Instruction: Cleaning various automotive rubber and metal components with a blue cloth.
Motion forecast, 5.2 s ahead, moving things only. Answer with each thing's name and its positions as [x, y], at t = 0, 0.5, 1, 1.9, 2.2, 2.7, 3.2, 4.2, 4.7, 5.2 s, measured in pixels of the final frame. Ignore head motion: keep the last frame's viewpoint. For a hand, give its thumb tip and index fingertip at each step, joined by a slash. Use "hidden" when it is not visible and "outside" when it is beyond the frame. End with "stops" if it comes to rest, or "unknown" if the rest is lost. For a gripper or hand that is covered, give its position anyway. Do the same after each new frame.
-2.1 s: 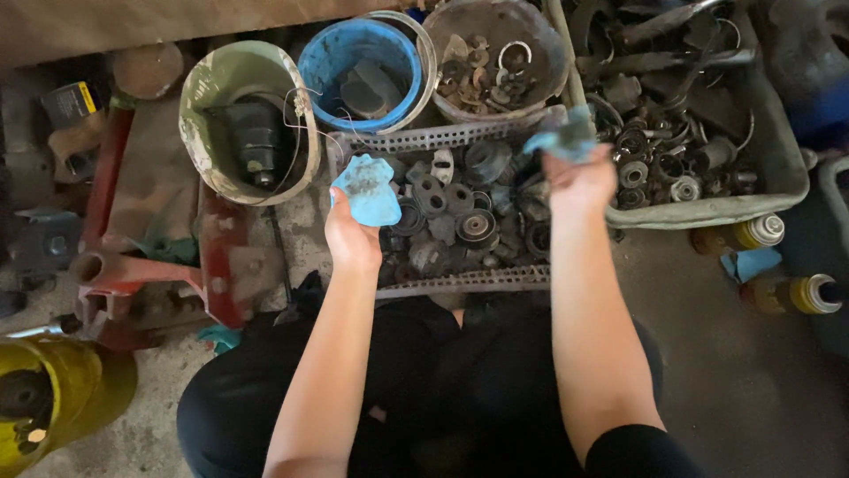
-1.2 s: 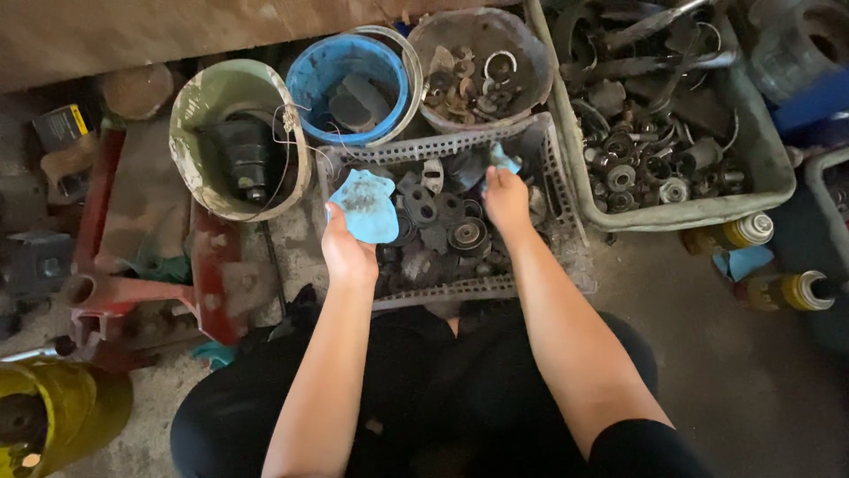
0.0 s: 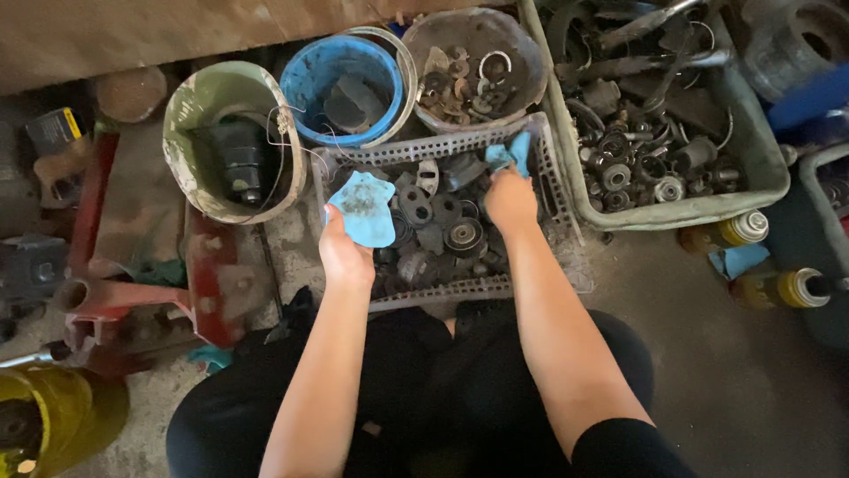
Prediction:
light blue cloth with a small grease stain: [365, 208] [375, 212] [379, 211] [396, 207] [409, 197] [385, 214] [376, 215] [346, 222] [353, 223] [363, 225]
heavily soiled blue cloth: [509, 154] [505, 161] [499, 181] [449, 184] [448, 181] [417, 189] [407, 188] [370, 178] [409, 146] [395, 182]
black ribbed joint with brass-colored tip: hidden hidden hidden [416, 188] [409, 188] [398, 188] [386, 188] [342, 183] [351, 181] [364, 184]
left hand: [326, 206]/[351, 190] [339, 207]/[365, 195] [342, 204]/[368, 195] [358, 204]/[403, 177] [397, 235]/[414, 194] [389, 212]/[383, 182] [375, 205]/[368, 184] [331, 216]/[337, 176] [323, 213]/[332, 168] [337, 206]/[351, 179]
right hand: [495, 182]/[497, 174] [504, 159]/[509, 160] [512, 176]/[513, 170] [468, 181]/[480, 171] [466, 177]/[481, 171] [428, 184]/[446, 180] [421, 182]/[429, 160] [374, 213]/[370, 181] [450, 152]/[426, 145] [409, 188]/[403, 181]

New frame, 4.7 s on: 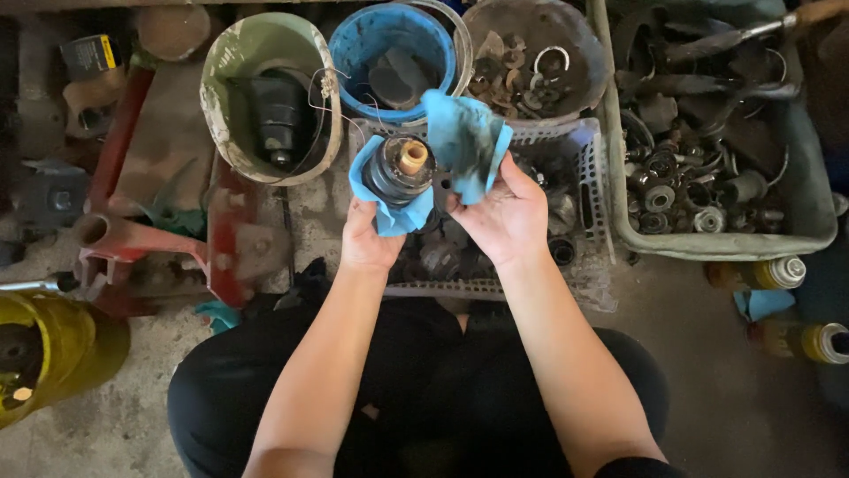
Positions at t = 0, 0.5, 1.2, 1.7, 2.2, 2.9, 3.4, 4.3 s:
light blue cloth with a small grease stain: [395, 210] [402, 213] [418, 196] [407, 236] [405, 251] [408, 257] [395, 199] [392, 192]
heavily soiled blue cloth: [467, 141] [449, 175] [466, 172] [434, 178] [436, 190] [438, 179] [461, 220] [419, 177]
black ribbed joint with brass-colored tip: [401, 167] [410, 172] [441, 191] [406, 195] [418, 209] [432, 217] [430, 202] hidden
left hand: [369, 196]/[382, 151] [381, 190]/[396, 164] [432, 208]/[409, 166] [378, 183]/[410, 181] [395, 183]/[426, 190] [407, 190]/[441, 202] [402, 194]/[396, 195] [401, 188]/[401, 194]
right hand: [509, 153]/[484, 142] [463, 184]/[457, 175] [483, 170]/[471, 178] [452, 212]/[447, 201] [458, 205]/[450, 193] [471, 212]/[461, 200] [459, 203]/[456, 205] [433, 199]/[424, 181]

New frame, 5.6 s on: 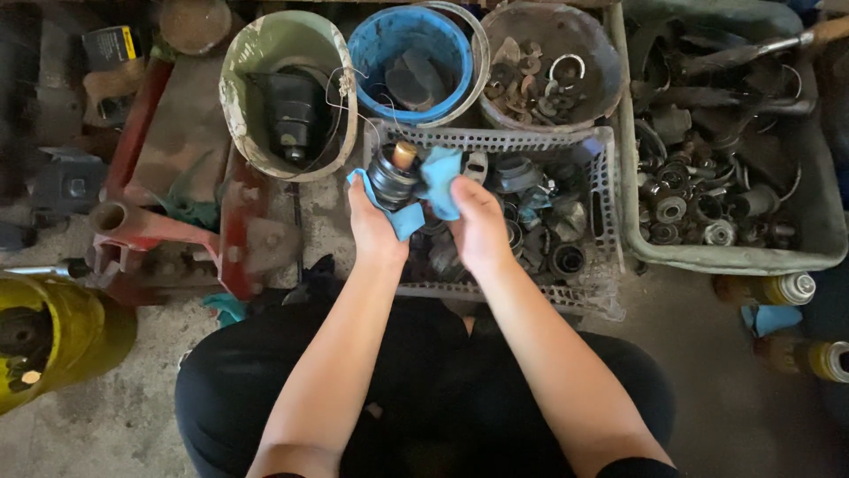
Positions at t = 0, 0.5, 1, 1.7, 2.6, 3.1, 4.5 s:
light blue cloth with a small grease stain: [397, 215] [398, 221] [399, 220] [421, 240] [456, 184] [447, 181] [468, 168]
heavily soiled blue cloth: [442, 179] [482, 163] [488, 140] [438, 166] hidden hidden hidden
black ribbed joint with brass-colored tip: [394, 173] [393, 178] [398, 176] [439, 202] [475, 176] [473, 180] hidden
left hand: [355, 174]/[387, 164] [354, 178]/[382, 175] [356, 177]/[385, 173] [419, 188]/[443, 196] [457, 215]/[460, 171] [449, 203]/[453, 163] [451, 199]/[445, 172]
right hand: [454, 185]/[437, 180] [514, 171]/[486, 164] [490, 157]/[475, 128] [492, 163]/[464, 167] [503, 177]/[476, 167] [495, 183]/[462, 166] [501, 181]/[470, 162]

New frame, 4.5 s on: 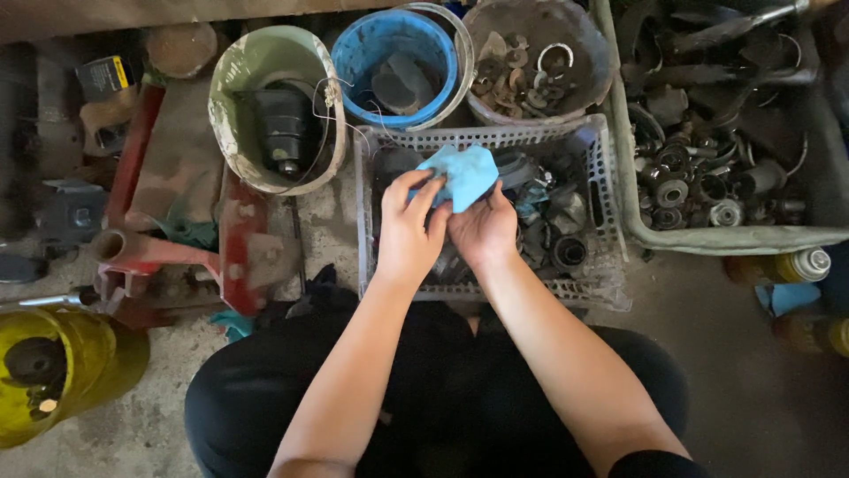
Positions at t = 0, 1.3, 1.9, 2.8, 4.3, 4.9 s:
light blue cloth with a small grease stain: [463, 174] [399, 188] [388, 186] [389, 175] [462, 200] [460, 214]
heavily soiled blue cloth: hidden [452, 157] [457, 157] [457, 157] [429, 178] [429, 180]
black ribbed joint with brass-colored tip: hidden [497, 173] [501, 172] [495, 173] [470, 178] [465, 187]
left hand: [447, 207]/[439, 180] [361, 188]/[379, 175] [359, 175]/[362, 167] [365, 180]/[384, 170] [462, 227]/[448, 214] [457, 228]/[443, 218]
right hand: [500, 182]/[468, 164] [517, 170]/[493, 147] [521, 173]/[498, 148] [517, 168]/[497, 150] [498, 176]/[466, 172] [503, 179]/[467, 178]

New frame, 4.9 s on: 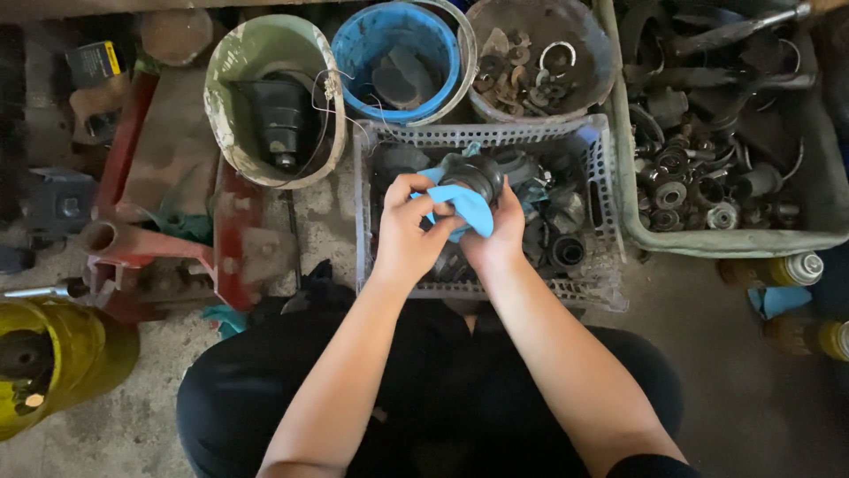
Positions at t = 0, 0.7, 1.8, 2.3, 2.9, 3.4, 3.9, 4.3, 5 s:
light blue cloth with a small grease stain: [463, 208] [459, 197] [399, 179] [374, 173] [351, 175] [345, 162] [343, 168] [351, 172] [384, 190]
heavily soiled blue cloth: [431, 174] hidden hidden [639, 126] [500, 176] [592, 140] [596, 151] [753, 154] [533, 183]
black ribbed joint with brass-colored tip: [468, 182] [483, 183] [579, 152] [559, 164] stops
left hand: [459, 223]/[445, 212] [453, 217]/[443, 209] [367, 179]/[391, 156] [346, 179]/[366, 153] [314, 177]/[337, 152] [298, 178]/[327, 147] [304, 178]/[329, 154] [325, 177]/[345, 162] [372, 180]/[389, 187]
right hand: [506, 174]/[469, 172] [499, 177]/[475, 164] [610, 165]/[593, 147] [640, 137]/[629, 123] [528, 149]/[512, 166] [633, 134]/[614, 127] [635, 152]/[615, 138] [783, 189]/[765, 157] [556, 165]/[545, 174]

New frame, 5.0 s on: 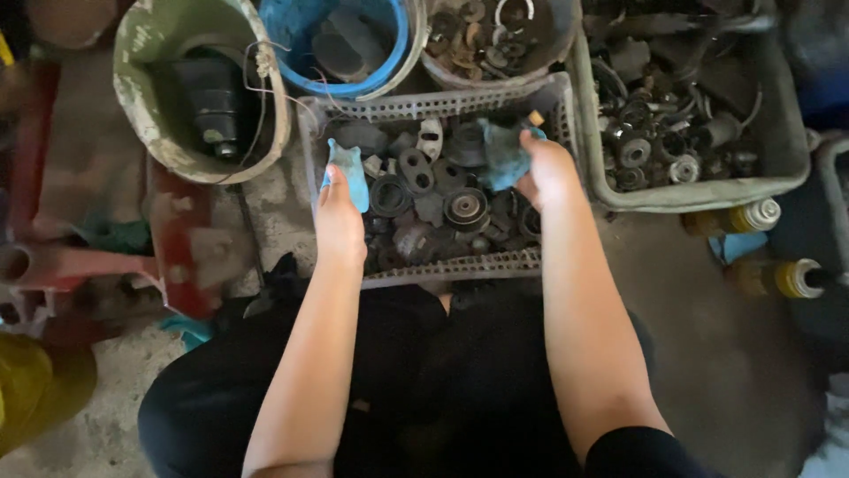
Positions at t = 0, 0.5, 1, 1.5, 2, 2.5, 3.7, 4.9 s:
light blue cloth with a small grease stain: [346, 175] [370, 167] [372, 171] [369, 175] [367, 179] [375, 176] [397, 184] [395, 183]
heavily soiled blue cloth: [505, 153] [680, 105] [650, 113] [475, 184] [490, 191] [484, 188] [470, 202] [437, 207]
left hand: [331, 167]/[351, 171] [361, 168]/[379, 180] [352, 169]/[373, 172] [350, 173]/[374, 186] [346, 171]/[374, 183] [350, 171]/[373, 192] [373, 173]/[397, 193] [374, 173]/[393, 200]
right hand: [528, 132]/[516, 141] [724, 109]/[700, 89] [705, 106]/[670, 103] [481, 188]/[489, 201] [492, 179]/[497, 188] [488, 171]/[482, 185] [474, 203]/[470, 193] [427, 220]/[467, 205]

